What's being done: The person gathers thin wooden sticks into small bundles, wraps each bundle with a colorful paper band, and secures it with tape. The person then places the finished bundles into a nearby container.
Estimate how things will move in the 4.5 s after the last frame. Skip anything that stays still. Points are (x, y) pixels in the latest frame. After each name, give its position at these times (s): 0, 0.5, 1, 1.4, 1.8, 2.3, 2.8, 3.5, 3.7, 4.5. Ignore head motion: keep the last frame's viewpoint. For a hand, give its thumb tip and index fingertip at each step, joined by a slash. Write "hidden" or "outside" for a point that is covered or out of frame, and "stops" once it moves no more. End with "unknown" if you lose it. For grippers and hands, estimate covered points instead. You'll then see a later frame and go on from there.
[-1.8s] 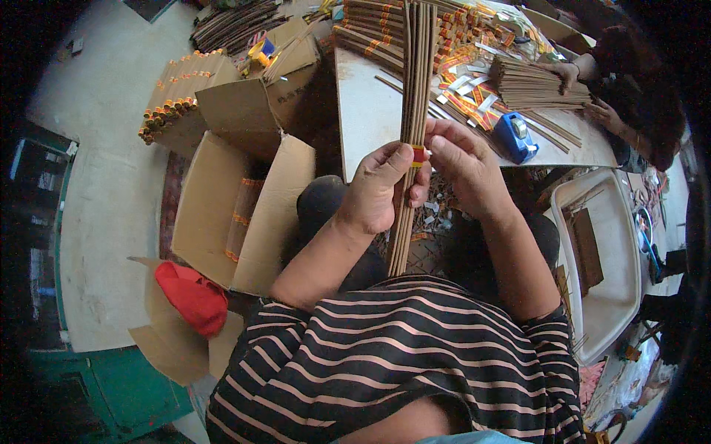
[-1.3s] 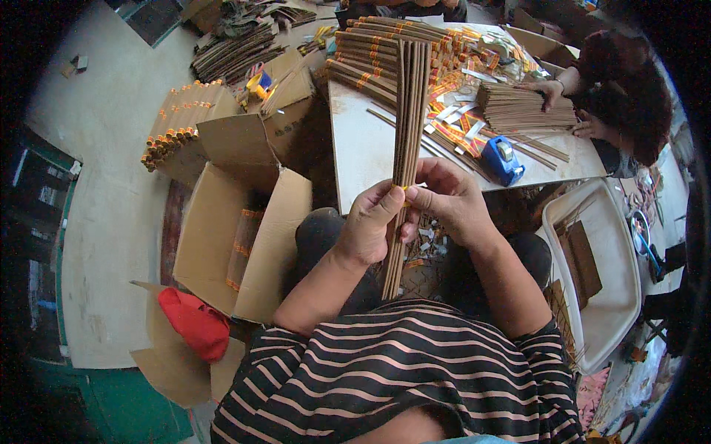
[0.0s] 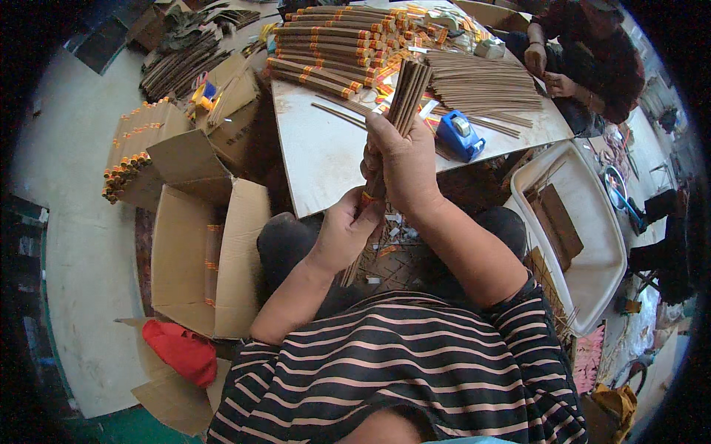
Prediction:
bundle of thin brown sticks: (383, 172) (362, 167) (371, 167) (383, 167) (395, 164) (368, 198) (377, 223) (398, 229) (397, 231) (409, 243)
red and yellow paper band: (368, 199) (354, 185) (361, 191) (374, 200) (390, 188) (358, 217) (359, 246) (378, 249) (377, 250) (386, 260)
left hand: (379, 204)/(382, 197) (370, 187)/(374, 187) (367, 197)/(381, 189) (365, 190)/(391, 187) (381, 176)/(400, 181) (357, 214)/(364, 225) (362, 244)/(366, 256) (380, 248)/(384, 259) (382, 251)/(384, 262) (391, 261)/(387, 273)
right hand: (370, 114)/(383, 128) (356, 186)/(358, 164) (368, 198)/(366, 183) (377, 197)/(381, 176) (392, 186)/(392, 167) (459, 115)/(454, 103) (455, 142)/(448, 133) (471, 162)/(471, 153) (474, 162)/(475, 155) (487, 176)/(493, 171)

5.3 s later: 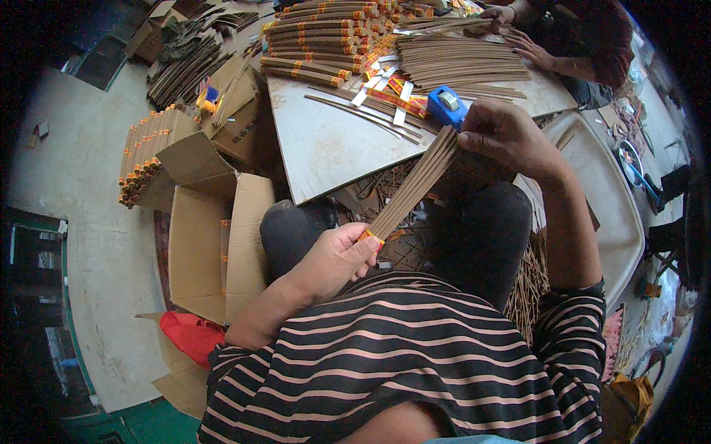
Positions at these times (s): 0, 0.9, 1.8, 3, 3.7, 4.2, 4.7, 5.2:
bundle of thin brown sticks: (389, 218) (323, 142) (311, 125) (409, 95) (429, 86) (428, 86) (429, 84) (411, 80)
red and yellow paper band: (372, 239) (330, 157) (319, 140) (410, 98) (430, 78) (428, 78) (430, 79) (416, 79)
left hand: (377, 239)/(377, 252) (317, 150)/(338, 157) (302, 139)/(334, 135) (409, 90)/(418, 102) (432, 71)/(438, 83) (434, 73)/(437, 82) (434, 73)/(435, 83) (410, 68)/(422, 83)
right hand: (462, 144)/(469, 137) (377, 207)/(373, 172) (337, 228)/(340, 224) (469, 116)/(474, 119) (473, 110)/(472, 115) (478, 126)/(477, 133) (473, 136)/(473, 142) (473, 111)/(476, 115)

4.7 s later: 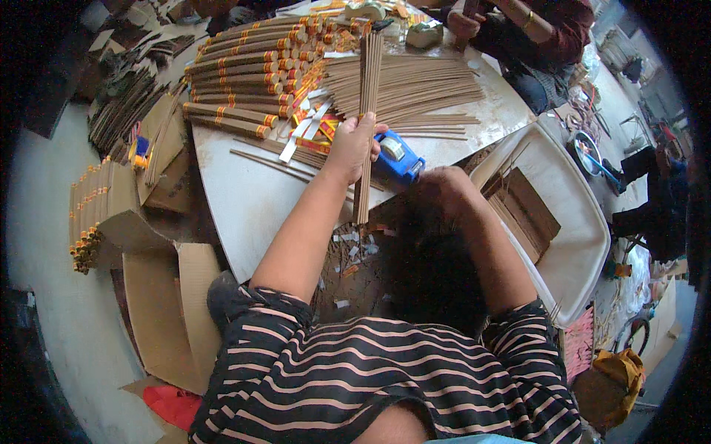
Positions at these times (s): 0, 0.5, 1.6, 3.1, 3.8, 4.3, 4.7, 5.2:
bundle of thin brown sticks: (367, 125) (342, 147) (316, 248) (318, 260) (335, 265) (324, 264) (235, 240) (198, 266)
red and yellow paper band: (368, 120) (348, 144) (320, 259) (325, 275) (337, 286) (326, 298) (263, 275) (222, 301)
left hand: (372, 113)/(374, 122) (339, 131)/(356, 148) (302, 258)/(331, 248) (290, 280)/(342, 264) (301, 279)/(349, 277) (289, 291)/(350, 281) (237, 272)/(277, 243) (158, 245)/(189, 257)
right hand: (420, 177)/(421, 183) (421, 181)/(425, 182) (324, 273)/(353, 250) (325, 284)/(309, 249) (323, 301)/(320, 243) (340, 297)/(314, 256) (306, 298)/(282, 224) (282, 339)/(293, 317)

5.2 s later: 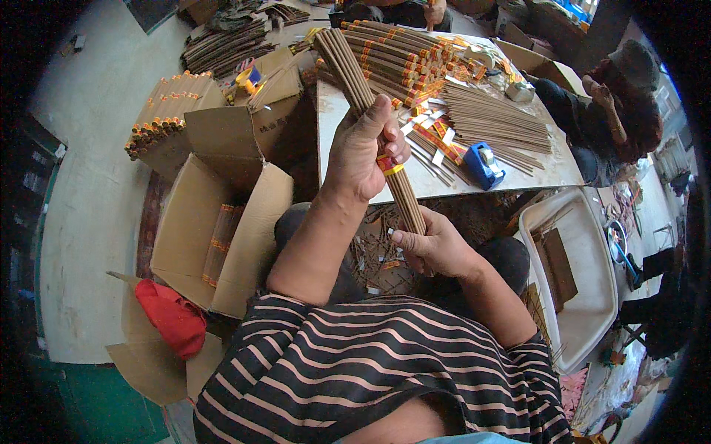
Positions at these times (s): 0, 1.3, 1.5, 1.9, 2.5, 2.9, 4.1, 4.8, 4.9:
bundle of thin brown sticks: (375, 135) (380, 176) (386, 136) (379, 128) (380, 128) (371, 160) (385, 177) (381, 150) (378, 150)
left hand: (378, 96)/(384, 121) (388, 83)/(373, 110) (426, 50)/(392, 63) (412, 72)/(388, 83) (407, 68)/(385, 84) (364, 62)/(355, 72) (386, 83)/(381, 80) (422, 137)/(405, 114) (421, 139)/(400, 93)
right hand: (391, 234)/(399, 227) (357, 200)/(370, 190) (355, 157)/(365, 135) (357, 147)/(360, 139) (349, 144)/(363, 140) (349, 172)/(367, 176) (357, 190)/(370, 189) (362, 203)/(370, 162) (378, 206)/(379, 155)

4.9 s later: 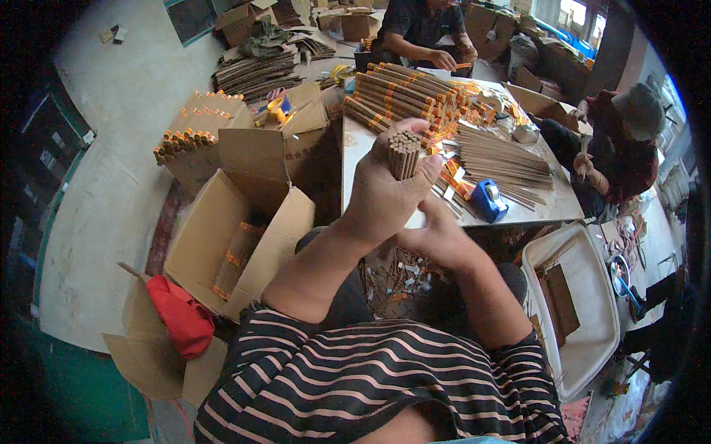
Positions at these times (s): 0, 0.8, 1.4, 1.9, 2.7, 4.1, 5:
bundle of thin brown sticks: (401, 172) (358, 314) (361, 333) (384, 312) (373, 261) (381, 300) (386, 301)
red and yellow paper band: hidden (344, 323) (338, 346) hidden hidden hidden hidden
left hand: (435, 165)/(420, 129) (429, 290)/(434, 269) (412, 281)/(410, 303) (405, 275)/(409, 304) (381, 246)/(386, 269) (403, 275)/(413, 286) (399, 269)/(402, 295)
right hand: (396, 222)/(399, 180) (432, 238)/(432, 241) (417, 266)/(413, 268) (413, 287)/(406, 273) (438, 172)/(445, 168) (409, 276)/(423, 286) (409, 283)/(424, 284)

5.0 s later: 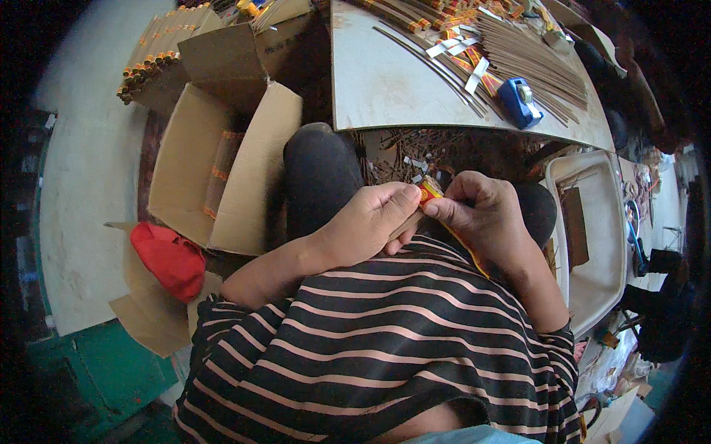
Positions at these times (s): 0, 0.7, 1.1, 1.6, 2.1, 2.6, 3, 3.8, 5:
bundle of thin brown sticks: (394, 230) (407, 216) (427, 218) (427, 227) (422, 233) (412, 239) (410, 238) (391, 229) (400, 238)
red and yellow paper band: (447, 218) (433, 188) (437, 190) (442, 197) (454, 220) (460, 229) (455, 227) (434, 205) (426, 217)
left hand: (414, 187)/(417, 220) (423, 194)/(426, 211) (436, 203)/(435, 223) (445, 212)/(447, 215) (440, 209)/(449, 200) (421, 194)/(442, 206) (428, 192)/(440, 233) (417, 189)/(421, 222) (415, 191)/(428, 230)
right hand: (427, 207)/(446, 206) (431, 205)/(449, 204) (441, 215)/(443, 207) (447, 227)/(437, 208) (453, 220)/(438, 203) (462, 228)/(439, 209) (459, 229)/(444, 216) (453, 269)/(468, 223) (432, 232)/(443, 225)

